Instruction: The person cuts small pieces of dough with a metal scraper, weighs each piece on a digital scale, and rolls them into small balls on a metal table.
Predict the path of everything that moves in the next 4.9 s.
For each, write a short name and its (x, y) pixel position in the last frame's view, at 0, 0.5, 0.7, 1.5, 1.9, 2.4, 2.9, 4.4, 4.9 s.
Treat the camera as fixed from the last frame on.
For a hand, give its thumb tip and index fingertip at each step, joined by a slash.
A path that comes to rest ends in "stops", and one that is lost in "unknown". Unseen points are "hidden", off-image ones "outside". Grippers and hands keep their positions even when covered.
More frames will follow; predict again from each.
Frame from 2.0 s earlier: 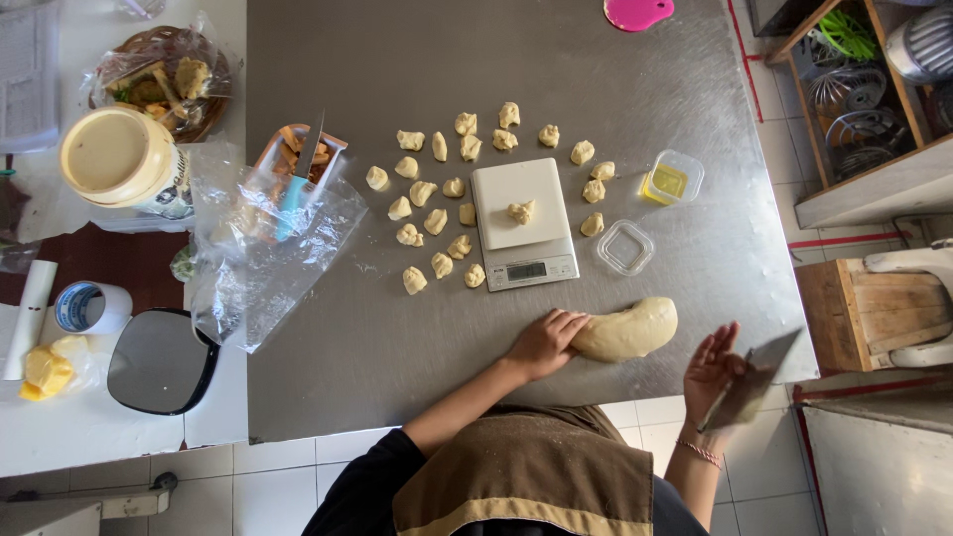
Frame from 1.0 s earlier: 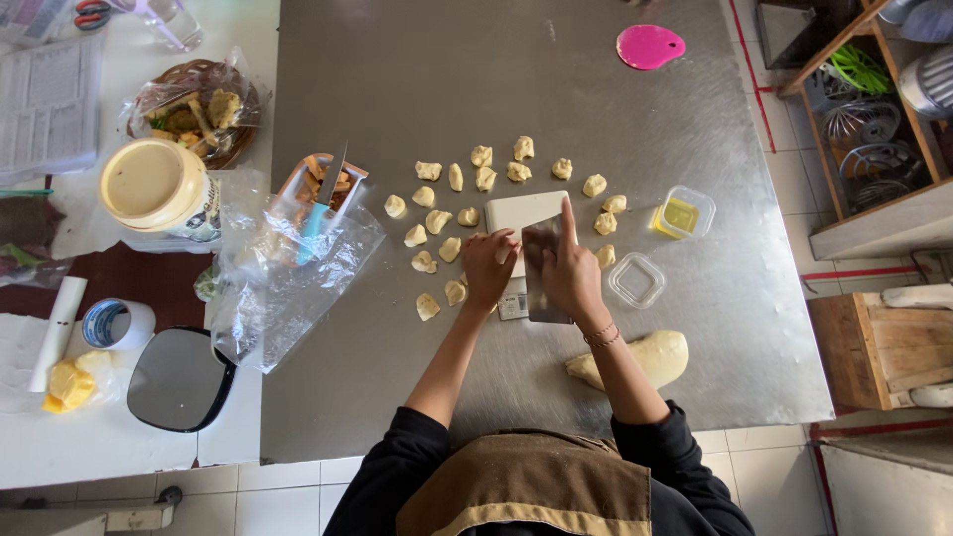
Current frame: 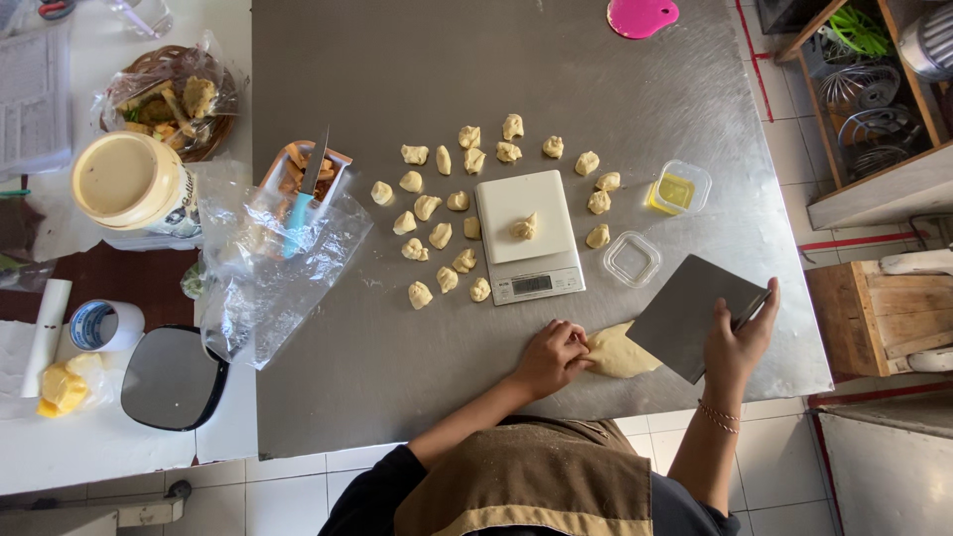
metal dough scraper: (694, 316) (722, 327) (717, 321) (650, 288) (546, 260) (578, 245) (695, 303) (720, 329) (692, 345)
large dough lump: (619, 351) (619, 351) (619, 351) (619, 351) (619, 351) (619, 351) (619, 351) (619, 351) (638, 396)
small dough piece: (526, 228) (526, 228) (526, 228) (534, 218) (532, 220) (529, 223) (529, 223) (547, 122) (544, 171)
left hand: (594, 366)/(585, 355) (489, 233)/(475, 219) (511, 227)/(498, 210) (519, 227)/(518, 212) (515, 234)/(506, 219) (534, 292)/(523, 276) (601, 371)/(598, 337) (562, 151)/(532, 114) (630, 402)/(630, 354)
right hand: (722, 301)/(773, 279) (749, 315)/(809, 291) (745, 310)/(803, 286) (672, 276)/(715, 239) (536, 233)/(555, 180) (588, 221)/(622, 172) (720, 289)/(776, 258) (745, 314)/(801, 296) (708, 326)/(735, 310)

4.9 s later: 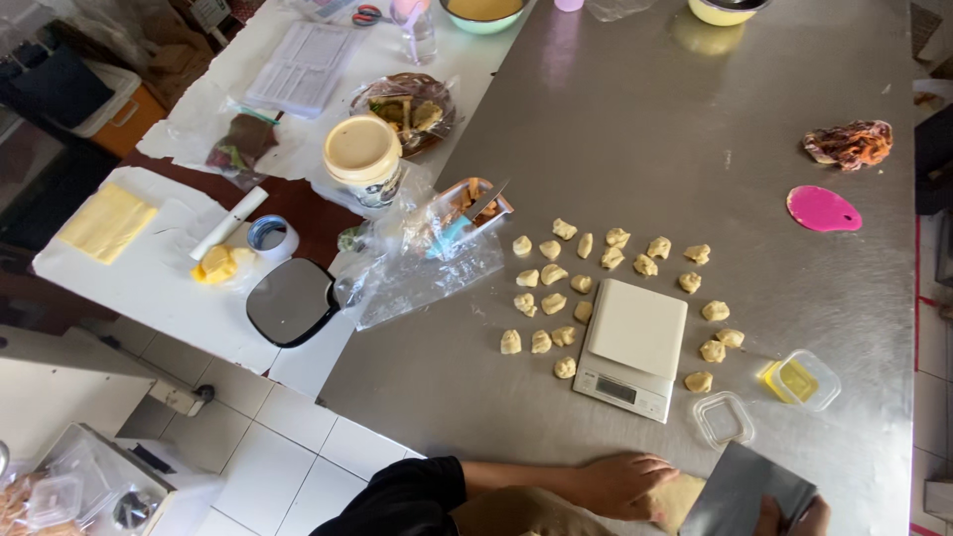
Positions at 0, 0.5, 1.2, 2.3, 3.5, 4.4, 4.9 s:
metal dough scraper: (744, 494) (692, 471) (665, 420) (751, 504) (677, 506) (677, 502) (656, 490)
large dough lump: (676, 500) (648, 484) (740, 408) (756, 445) stops
left hand: (657, 518)/(674, 470) (655, 491)/(667, 448) (644, 442)/(647, 398) (604, 444)/(604, 418) (633, 340)/(616, 303) (603, 429)/(605, 421) (596, 425)/(596, 411)
right hand: (769, 482)/(805, 478) (693, 473)/(728, 445) (672, 427)/(694, 404) (776, 503)/(813, 516) (700, 495)/(726, 505) (699, 490)/(724, 493) (675, 478)/(698, 479)

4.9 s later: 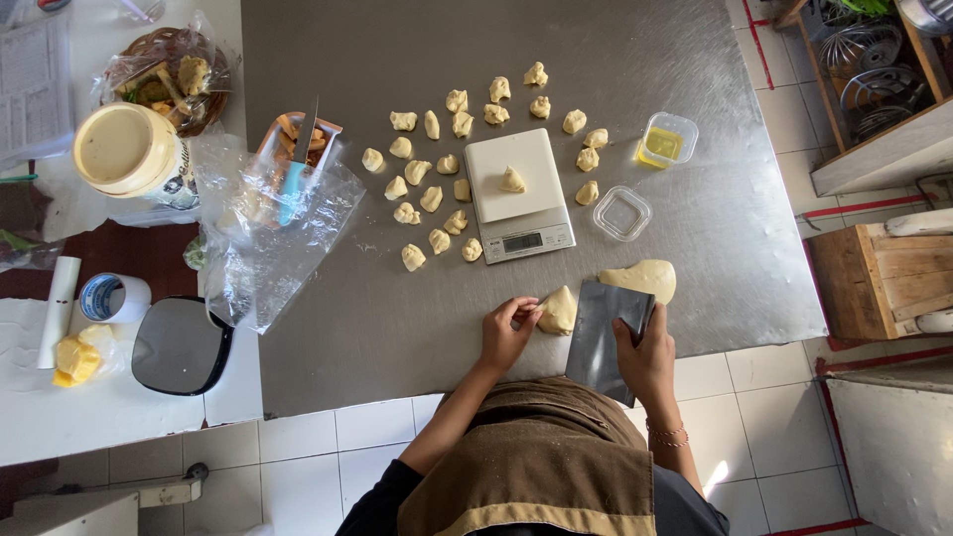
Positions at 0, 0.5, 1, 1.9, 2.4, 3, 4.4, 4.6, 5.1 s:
metal dough scraper: (606, 339) (574, 277) (507, 199) (630, 280) (655, 284) (602, 276) (616, 257) (634, 268) (641, 277)
left hand: (538, 311)/(533, 298) (508, 194)/(500, 177) (499, 201)/(486, 181) (561, 314)/(552, 308) (503, 211)/(485, 198) (504, 200)/(500, 193) (563, 316)/(553, 303) (565, 313)/(553, 309) (563, 302)/(549, 283)
right hand: (618, 321)/(636, 312) (579, 258)/(606, 234) (509, 198)/(515, 168) (641, 259)/(658, 246) (670, 264)/(687, 257) (615, 255)/(634, 246) (628, 237)/(650, 221) (647, 247)/(671, 231) (654, 255)/(675, 246)

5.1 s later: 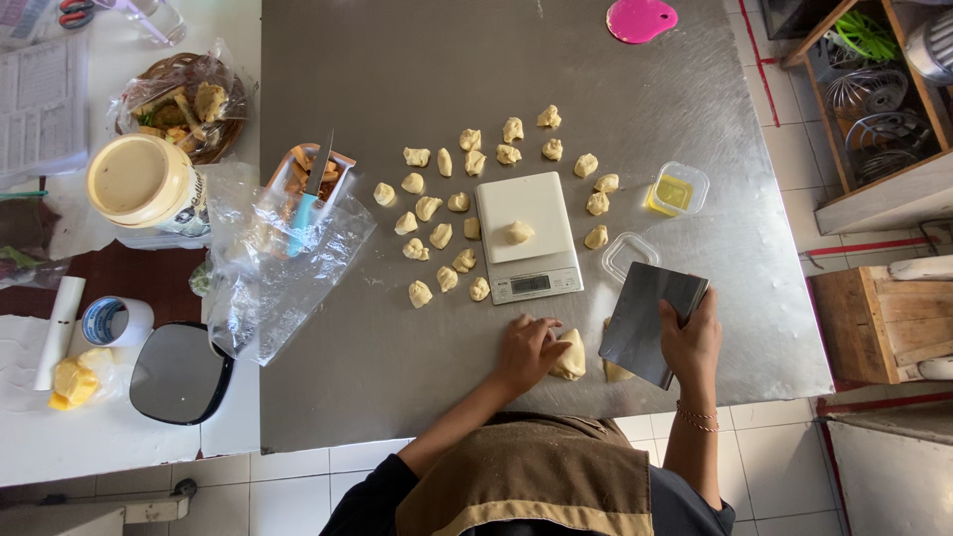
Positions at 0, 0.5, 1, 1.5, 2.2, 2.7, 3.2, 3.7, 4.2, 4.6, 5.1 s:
metal dough scraper: (651, 323) (654, 320) (656, 323) (571, 351) (573, 361) (542, 339) (611, 359) (635, 377) (623, 374) (625, 364) (591, 296)
small dough piece: (518, 232) (514, 232) (392, 273) (398, 265) stops
small dough piece: hidden hidden hidden hidden (536, 362) (527, 360) (530, 222) (525, 218) stops
left hand: (571, 344)/(557, 323) (516, 230)/(511, 224) (434, 279)/(401, 259) (557, 356)/(553, 337) (542, 376)/(537, 358) (534, 374)/(531, 351) (547, 246)/(525, 222) (550, 370)/(537, 337) (560, 376)/(549, 367) (556, 334)/(550, 322) (527, 228)/(517, 209)
right hand: (665, 302)/(687, 294) (669, 302)/(691, 288) (670, 306)/(695, 296) (581, 353)/(595, 337) (587, 349)/(606, 342) (551, 345)/(563, 322) (627, 333)/(644, 332) (651, 353)/(667, 353) (640, 350)/(656, 344) (641, 340)/(658, 337) (601, 272)/(623, 264)

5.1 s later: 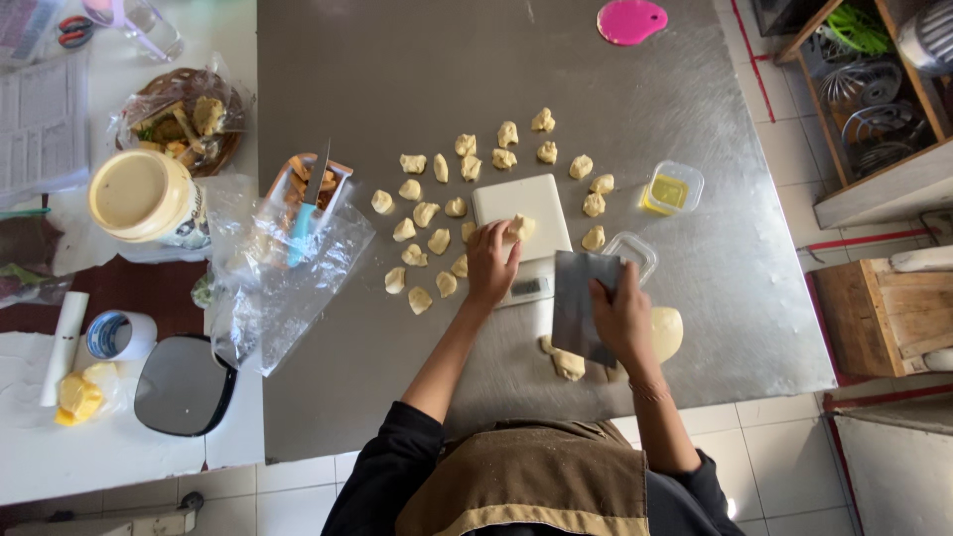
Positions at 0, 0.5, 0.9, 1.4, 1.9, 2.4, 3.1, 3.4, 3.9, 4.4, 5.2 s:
metal dough scraper: (585, 307) (515, 241) (516, 241) (628, 316) (636, 320) (626, 321) (525, 258) (500, 247) (604, 297) (636, 314) (633, 316)
small dough piece: (520, 228) (489, 250) (499, 239) (510, 227) stops
left hand: (520, 242)/(509, 223) (500, 244)/(486, 228) (517, 286)/(505, 266) (559, 355)/(549, 342) (552, 349)/(556, 342) (558, 338)/(537, 342) (502, 243)/(491, 227) (496, 239)/(487, 230) (547, 352)/(548, 342) (560, 346)/(550, 342) (559, 350)/(551, 338)
right hand: (595, 283)/(616, 274) (508, 238)/(512, 210) (520, 222)/(534, 201) (644, 291)/(660, 287) (653, 294)/(668, 291) (642, 296)/(658, 297) (522, 236)/(532, 195) (495, 225)/(500, 189) (618, 273)/(638, 241) (650, 290)/(675, 263) (644, 292)/(671, 263)

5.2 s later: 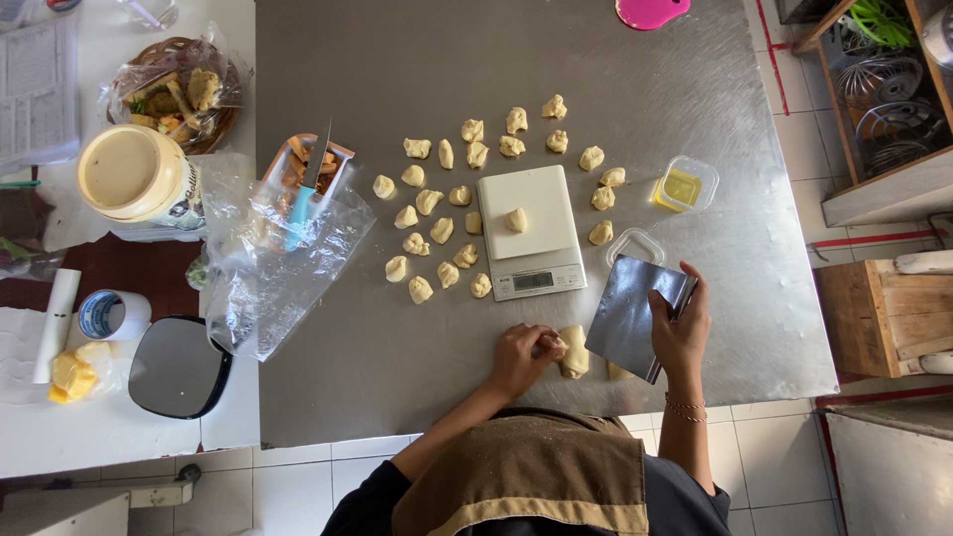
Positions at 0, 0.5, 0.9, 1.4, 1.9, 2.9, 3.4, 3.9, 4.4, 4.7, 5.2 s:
metal dough scraper: (639, 317) (644, 315) (634, 315) (620, 308) (610, 352) (591, 368) (637, 380) (650, 368) (643, 368) (550, 366) (520, 347)
medium dough wedge: (573, 351) (573, 351) (573, 351) (573, 351) (567, 340) (552, 339) (571, 348) (566, 342) stops
small dough piece: (515, 220) (515, 220) (518, 224) (368, 238) stops
left hand: (561, 347)/(553, 334) (499, 245)/(488, 232) (527, 230)/(520, 212) (391, 246)/(363, 233) (553, 357)/(561, 327) (540, 257)/(496, 203) (567, 344)/(569, 317) (592, 377)/(590, 362) (542, 338)/(536, 330) (524, 334)/(518, 329) (509, 348)/(506, 341)
right hand: (652, 293)/(681, 266) (660, 293)/(689, 265) (650, 292)/(677, 263) (636, 285)/(661, 257) (623, 322)/(641, 293) (601, 339)/(616, 316) (652, 354)/(673, 338) (668, 343)/(689, 328) (662, 342)/(682, 326) (558, 342)/(569, 316) (532, 344)/(534, 318)

